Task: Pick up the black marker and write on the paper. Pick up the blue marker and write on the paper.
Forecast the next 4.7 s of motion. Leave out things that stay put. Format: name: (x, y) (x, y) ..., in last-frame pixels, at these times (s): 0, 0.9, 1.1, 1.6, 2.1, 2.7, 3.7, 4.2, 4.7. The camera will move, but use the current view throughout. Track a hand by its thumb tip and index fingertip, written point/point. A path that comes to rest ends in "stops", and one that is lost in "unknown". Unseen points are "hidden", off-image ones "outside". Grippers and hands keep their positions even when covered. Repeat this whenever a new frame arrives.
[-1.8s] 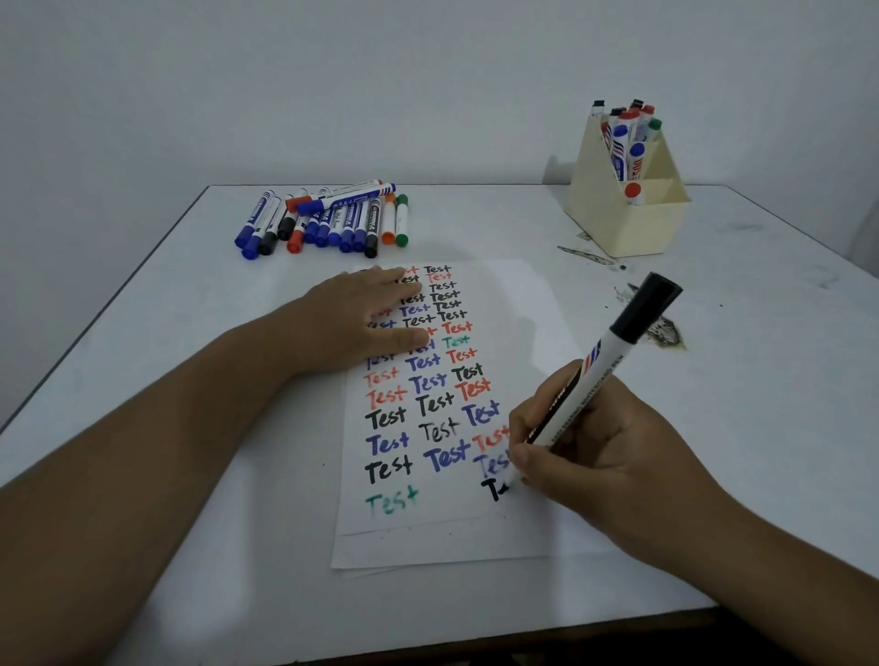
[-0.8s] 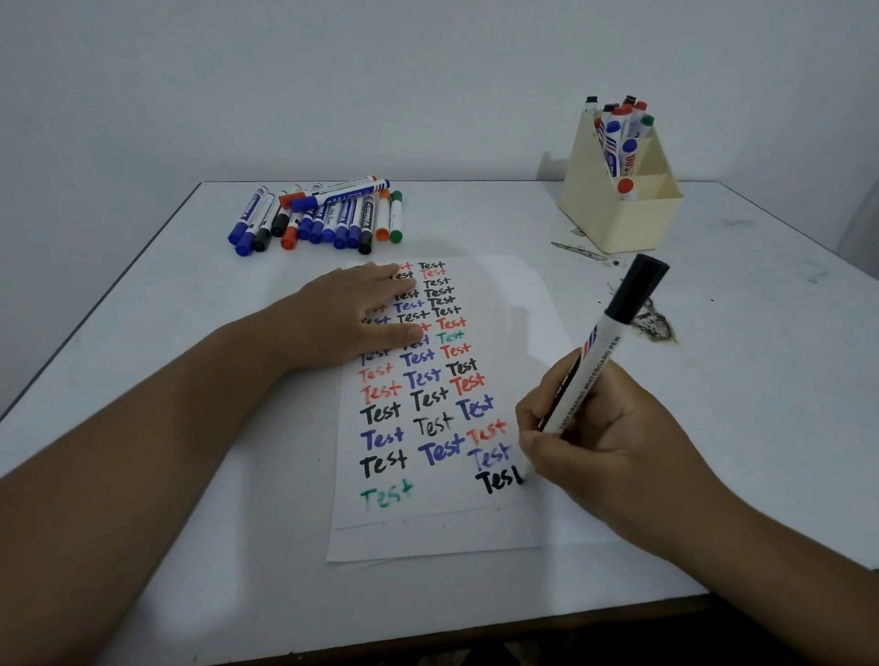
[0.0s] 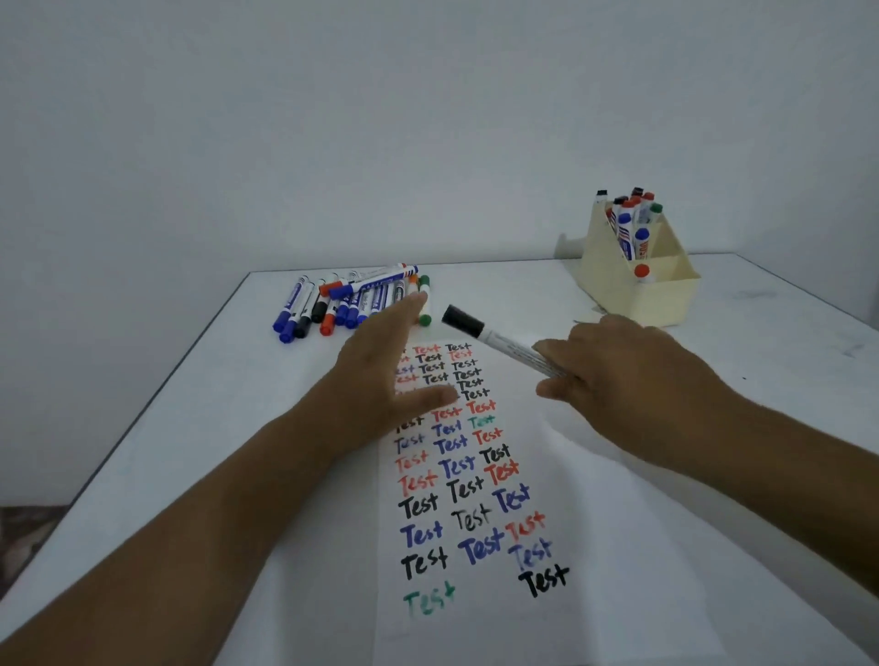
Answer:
black marker: (512, 349) (458, 334) (464, 317) (468, 256) (446, 280) (444, 286) (645, 211) hidden hidden
left hand: (460, 392)/(425, 293) (443, 342)/(446, 316) (441, 346)/(433, 304) (406, 332)/(413, 311) (401, 326)/(412, 321) (427, 345)/(423, 319) (445, 386)/(423, 342) stops
right hand: (539, 384)/(561, 380) (486, 326)/(484, 324) (501, 318)/(497, 322) (466, 270)/(459, 268) (440, 295)/(441, 285) (441, 291)/(437, 290) (640, 238)/(639, 215) (535, 185)/(518, 176) (389, 263)/(376, 258)

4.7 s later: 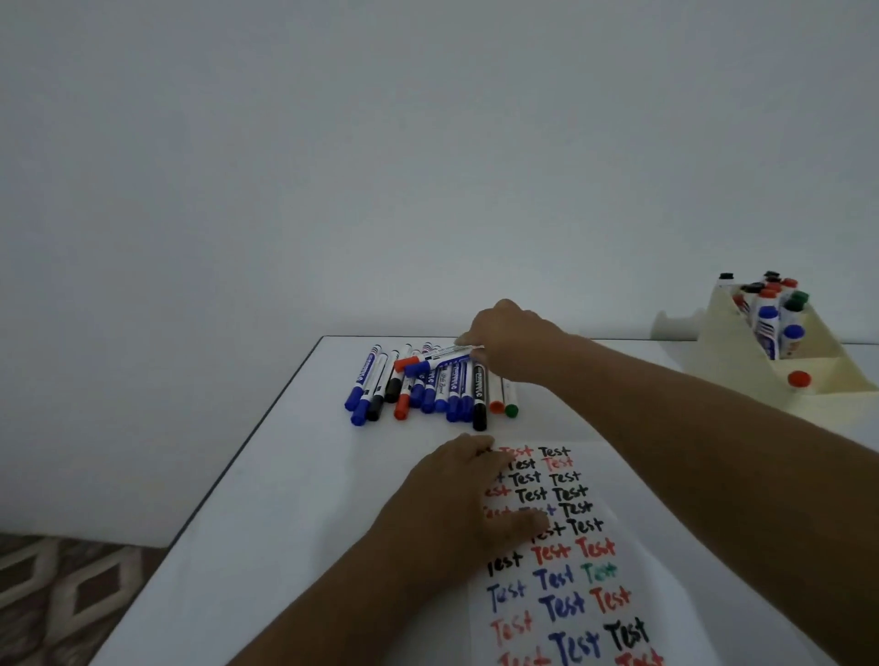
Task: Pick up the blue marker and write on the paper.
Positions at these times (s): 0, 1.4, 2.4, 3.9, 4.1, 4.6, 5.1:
blue marker: (448, 358) (657, 415) (630, 447) (592, 488) (595, 486) (706, 364) (652, 385)
left hand: (548, 518)/(513, 446) (565, 525)/(519, 416) (586, 472)/(574, 440) (533, 480)/(545, 454) (542, 473)/(556, 442) (571, 521)/(530, 430) (565, 527)/(535, 448)
right hand: (469, 347)/(454, 338) (678, 412)/(672, 388) (652, 446)/(612, 427) (597, 510)/(587, 471) (577, 524)/(582, 477) (666, 345)/(678, 352) (596, 404)/(613, 399)

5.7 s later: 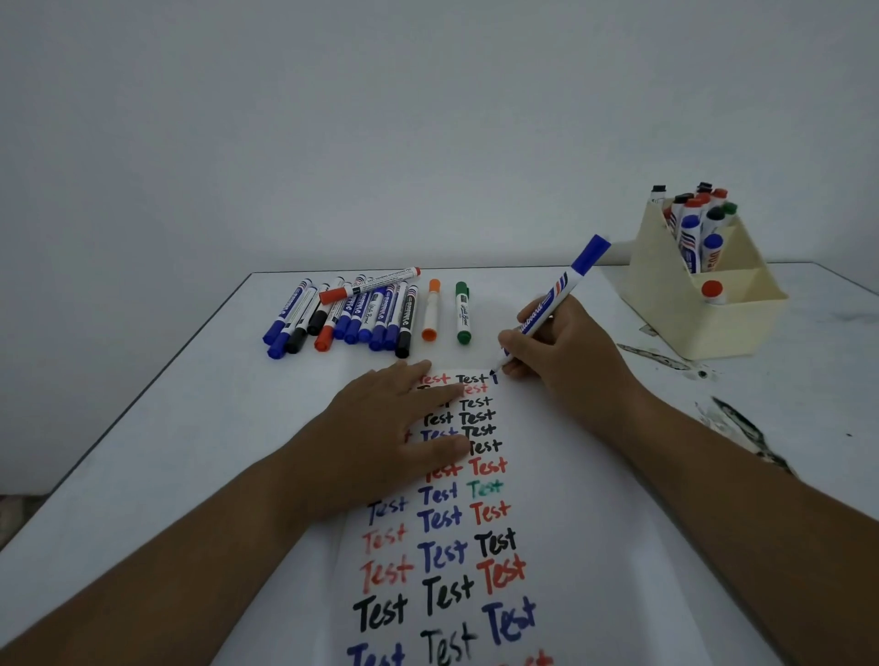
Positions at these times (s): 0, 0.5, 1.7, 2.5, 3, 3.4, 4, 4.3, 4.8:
blue marker: (554, 301) (559, 300) (571, 294) (483, 343) (465, 366) (463, 351) (457, 354) (504, 313) (531, 301)
left hand: (468, 444)/(463, 378) (469, 442)/(462, 377) (467, 442)/(462, 377) (450, 384)/(424, 303) (418, 364)/(419, 345) (414, 359)/(415, 345) (430, 361)/(428, 351) (418, 364)/(405, 308) (399, 363)/(414, 337)
right hand: (504, 329)/(521, 321) (512, 329)/(529, 322) (527, 329)/(540, 321) (498, 351)/(498, 316) (470, 380)/(488, 358) (480, 364)/(485, 336) (466, 372)/(472, 340) (493, 325)/(502, 306) (543, 295)/(537, 283)

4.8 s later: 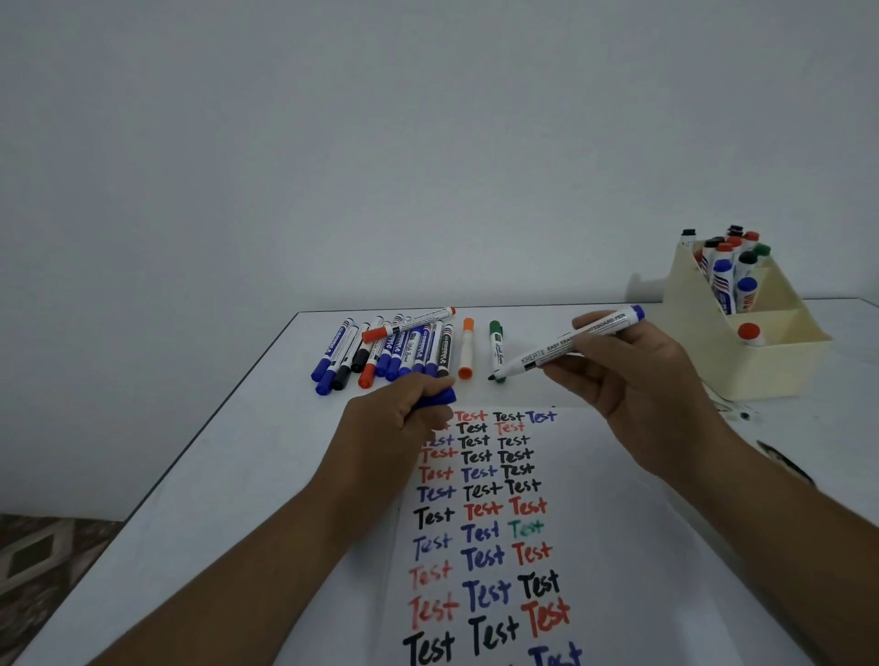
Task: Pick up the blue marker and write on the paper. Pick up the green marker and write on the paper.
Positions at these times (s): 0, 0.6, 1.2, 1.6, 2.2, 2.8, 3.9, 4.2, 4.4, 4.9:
blue marker: (567, 345) (519, 377) (511, 396) (582, 316) (804, 262) (770, 284) stops
green marker: (497, 349) (497, 349) (497, 349) (497, 349) (497, 349) (497, 349) (525, 367) (545, 364) (523, 383) (518, 410)
left hand: (441, 402)/(455, 377) (452, 404)/(466, 391) (445, 389)/(452, 398) (494, 451)/(455, 352) (505, 469)/(481, 399) (517, 472)/(484, 401) (499, 449)/(469, 395) (489, 435)/(466, 370) (479, 420)/(472, 375) (503, 430)/(505, 380)
right hand: (579, 339)/(573, 328) (540, 373)/(532, 365) (519, 401)/(521, 395) (599, 301)/(658, 253) (837, 235)/(807, 208) (666, 329)/(622, 291) (542, 367)/(516, 364) (598, 340)/(576, 332) (590, 369)/(562, 360) (548, 414)/(519, 393)

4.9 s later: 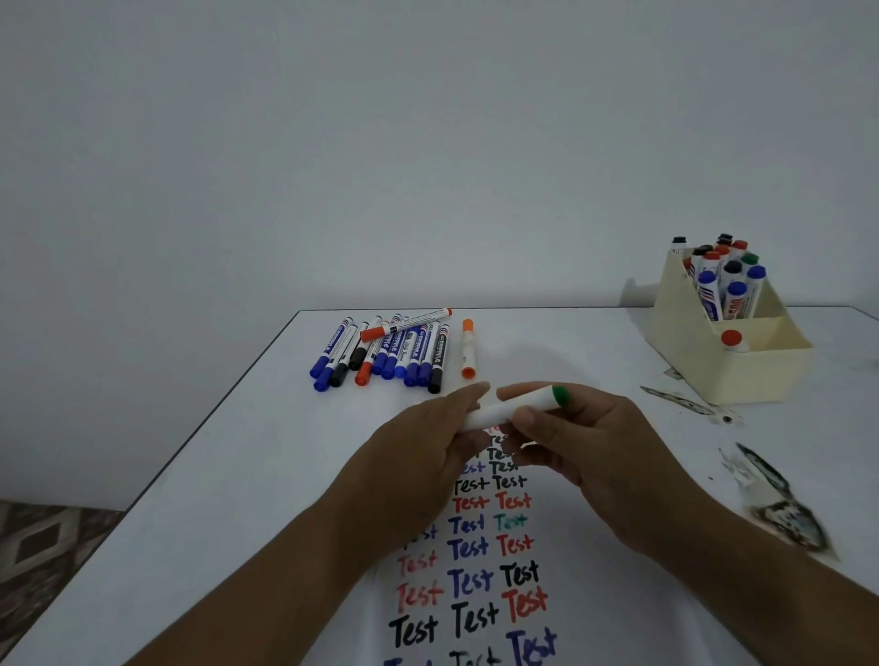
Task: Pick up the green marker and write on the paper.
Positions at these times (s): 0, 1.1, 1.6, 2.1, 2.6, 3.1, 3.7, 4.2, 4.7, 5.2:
green marker: (501, 411) (518, 399) (531, 401) (579, 380) (518, 417) (513, 426) (519, 433) (524, 417) (620, 353) (589, 365)
left hand: (488, 429)/(492, 382) (499, 417)/(503, 381) (514, 423)/(511, 421) (471, 417)/(490, 387) (500, 434)/(494, 394) (488, 415)/(502, 402) (491, 433)/(489, 430) (508, 428)/(501, 390) (465, 479)/(432, 385) (419, 556)/(424, 418)
right hand: (528, 415)/(503, 394) (548, 396)/(526, 381) (561, 390)/(534, 391) (559, 382)/(557, 369) (522, 430)/(522, 402) (509, 438)/(518, 412) (507, 448)/(518, 425) (521, 422)/(526, 402) (585, 350)/(597, 348) (543, 389)/(573, 363)

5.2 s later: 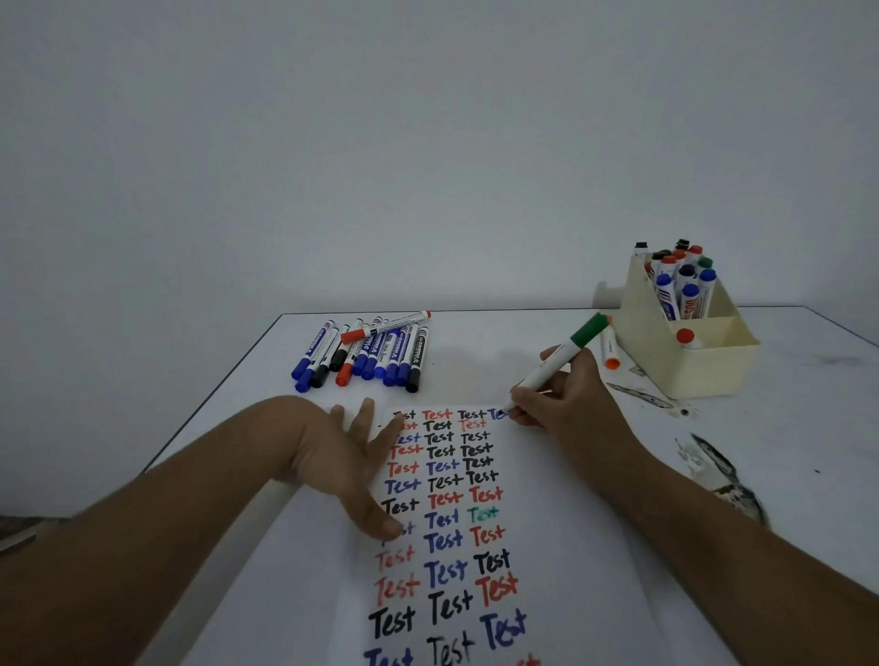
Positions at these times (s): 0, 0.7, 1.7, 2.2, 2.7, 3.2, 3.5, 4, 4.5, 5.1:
green marker: (555, 363) (552, 367) (546, 369) (545, 367) (548, 365) (550, 363) (554, 362) (541, 372) (467, 424) (494, 397)
left hand: (392, 543)/(401, 416) (415, 510)/(401, 420) (428, 508)/(399, 413) (432, 501)/(400, 412) (431, 501)/(400, 411) (430, 501)/(399, 412) (431, 501)/(399, 410) (434, 496)/(398, 405) (447, 439)/(441, 413) (406, 431)/(409, 376)
right hand: (512, 386)/(540, 360) (509, 398)/(526, 384) (505, 400)/(520, 383) (504, 398)/(519, 386) (507, 390)/(524, 380) (510, 393)/(526, 380) (516, 392)/(529, 377) (511, 389)/(517, 386) (475, 436)/(468, 390) (482, 400)/(492, 384)

